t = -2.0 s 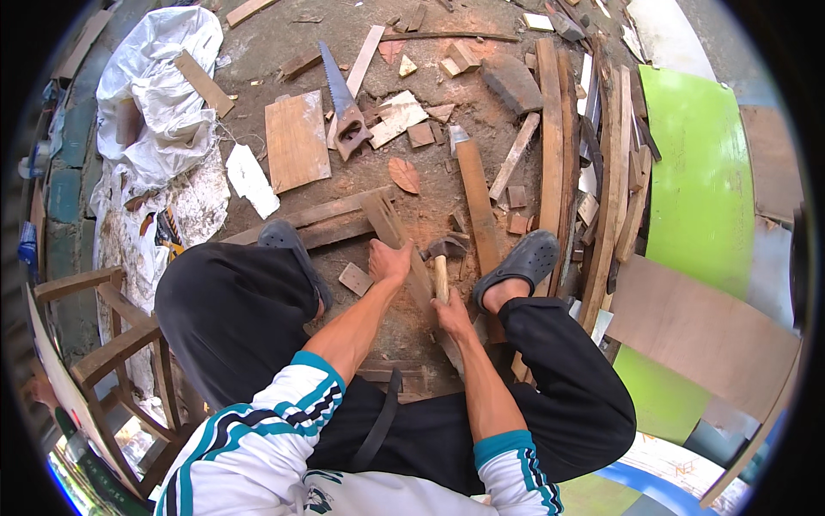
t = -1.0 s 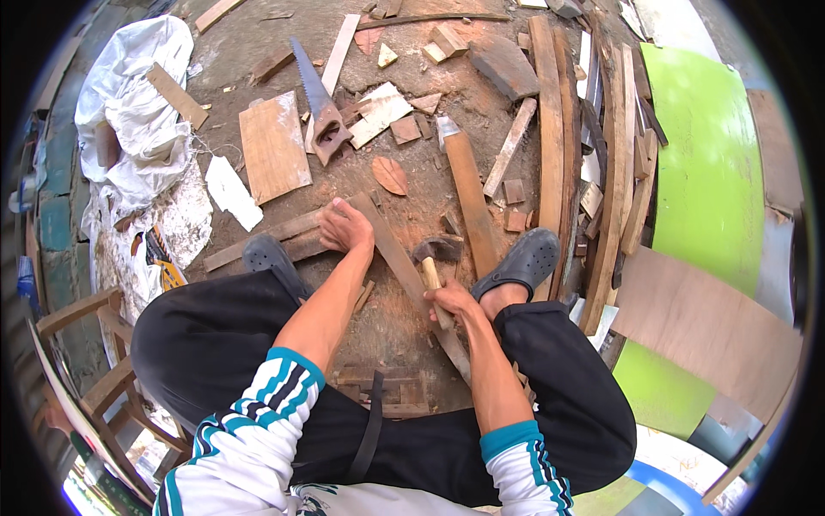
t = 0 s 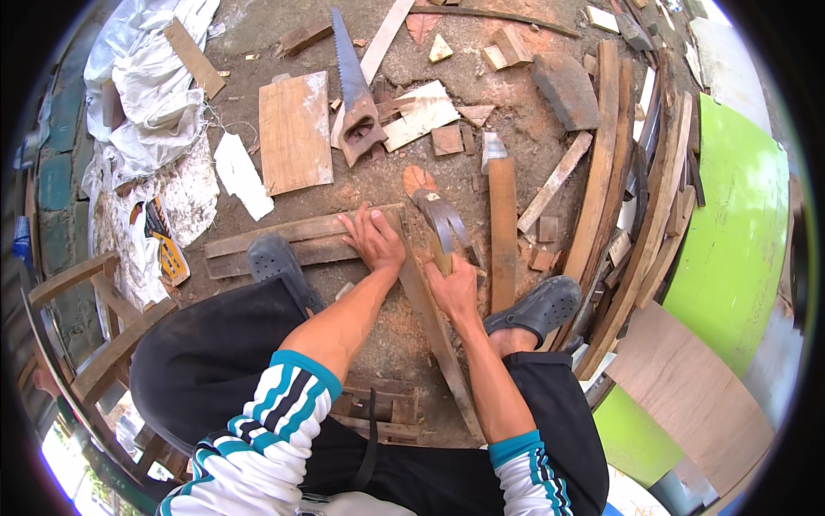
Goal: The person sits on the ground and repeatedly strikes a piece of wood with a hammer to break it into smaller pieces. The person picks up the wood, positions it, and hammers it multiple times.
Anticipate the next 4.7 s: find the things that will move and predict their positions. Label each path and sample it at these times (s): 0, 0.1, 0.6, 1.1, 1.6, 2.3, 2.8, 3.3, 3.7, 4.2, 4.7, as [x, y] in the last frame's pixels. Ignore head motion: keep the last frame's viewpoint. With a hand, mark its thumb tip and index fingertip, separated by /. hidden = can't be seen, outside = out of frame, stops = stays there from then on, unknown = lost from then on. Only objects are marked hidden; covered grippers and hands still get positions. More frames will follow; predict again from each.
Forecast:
claw hammer with wooden handle: [440, 239] [441, 246] [427, 232] [427, 234] [425, 223] [434, 238] [442, 236] [431, 218] [427, 221] [435, 232] [508, 348]
long brown wooden plank: [428, 313] [428, 313] [428, 313] [428, 313] [428, 313] [428, 313] [428, 313] [428, 313] [428, 313] [428, 313] [433, 331]
left hand: [377, 212]/[369, 205] [377, 213]/[367, 204] [378, 212]/[372, 205] [377, 212]/[375, 207] [375, 213]/[372, 207] [377, 212]/[376, 206] [379, 209]/[385, 204] [382, 208]/[387, 204] [381, 209]/[386, 204] [395, 204]/[383, 200] [428, 248]/[398, 256]
right hand: [430, 263]/[435, 262] [427, 267]/[431, 262] [426, 257]/[432, 262] [425, 261]/[431, 263] [421, 254]/[426, 254] [433, 271]/[441, 275] [435, 271]/[439, 278] [428, 249]/[435, 254] [432, 250]/[435, 256] [434, 268]/[439, 277] [490, 375]/[492, 381]

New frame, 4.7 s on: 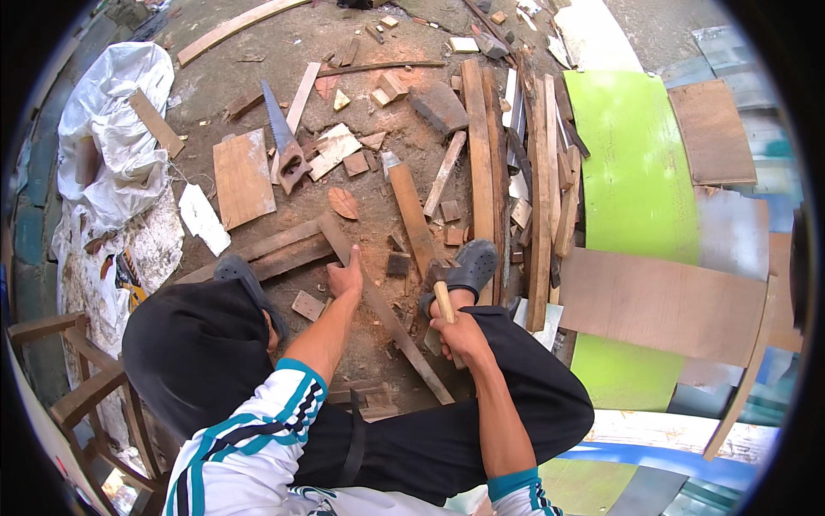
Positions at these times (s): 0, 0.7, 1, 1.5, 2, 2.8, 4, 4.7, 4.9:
claw hammer with wooden handle: [442, 294] [437, 325] [423, 314] [411, 303] [371, 280] [349, 266] [377, 282] [361, 280] [341, 281]
long brown wooden plank: [378, 303] [385, 305] [374, 306] [367, 306] [360, 300] [350, 292] [346, 287] [337, 288] [337, 288]
left hand: [359, 247]/[337, 265] [339, 252]/[358, 261] [324, 262]/[350, 270] [343, 265]/[328, 264] [340, 281]/[349, 255] [255, 270]/[246, 255] [346, 238]/[327, 265] [265, 230]/[263, 244] [275, 227]/[273, 233]
right hand: [436, 322]/[441, 330] [429, 354]/[437, 360] [417, 343]/[427, 353] [404, 336]/[415, 344] [363, 311]/[374, 323] [339, 285]/[345, 294] [365, 304]/[371, 312] [330, 295]/[333, 303] [323, 300]/[328, 307]

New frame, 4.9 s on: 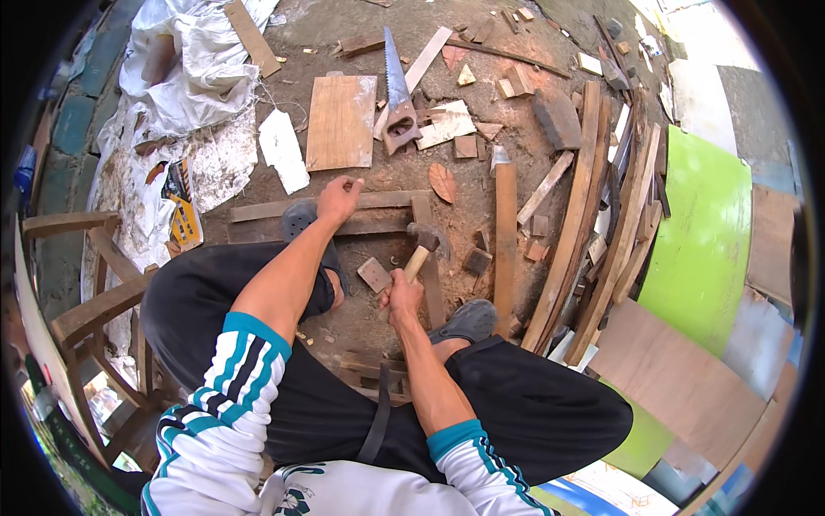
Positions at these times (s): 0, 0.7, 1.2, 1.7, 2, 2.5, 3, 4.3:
claw hammer with wooden handle: [418, 257] [418, 265] [410, 279] [469, 273] [474, 276] [446, 277] [438, 248] [408, 244]
long brown wooden plank: [431, 277] [432, 267] [433, 259] [432, 265] [439, 278] [443, 279] [426, 254] [426, 254]
left hand: [362, 180]/[355, 184] [425, 195]/[416, 195] [427, 197]/[417, 195] [420, 204]/[412, 239] [424, 192]/[411, 228] [427, 195]/[406, 216] [419, 168]/[409, 185] [414, 146]/[422, 189]
right hand: [394, 271]/[395, 280] [394, 278]/[392, 287] [385, 288]/[382, 294] [445, 278]/[440, 285] [448, 286]/[445, 292] [423, 293]/[421, 301] [409, 255]/[406, 268] [399, 262]/[402, 272]

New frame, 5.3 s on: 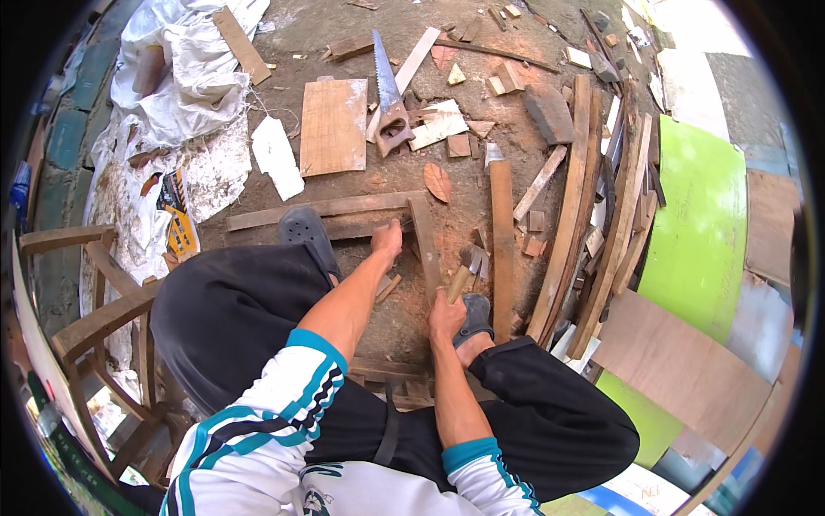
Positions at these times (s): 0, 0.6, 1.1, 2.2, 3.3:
claw hammer with wooden handle: [460, 277] [458, 275] [474, 268] [459, 247] [455, 278]
long brown wooden plank: [432, 280] [435, 299] [447, 299] [453, 250] [435, 302]
left hand: [397, 222]/[401, 230] [414, 241]/[416, 245] [431, 249]/[410, 256] [435, 275]/[389, 243] [413, 265]/[384, 250]
right hand: [439, 287]/[442, 298] [436, 294]/[449, 297] [447, 287]/[453, 291] [443, 251]/[447, 252] [436, 289]/[438, 303]

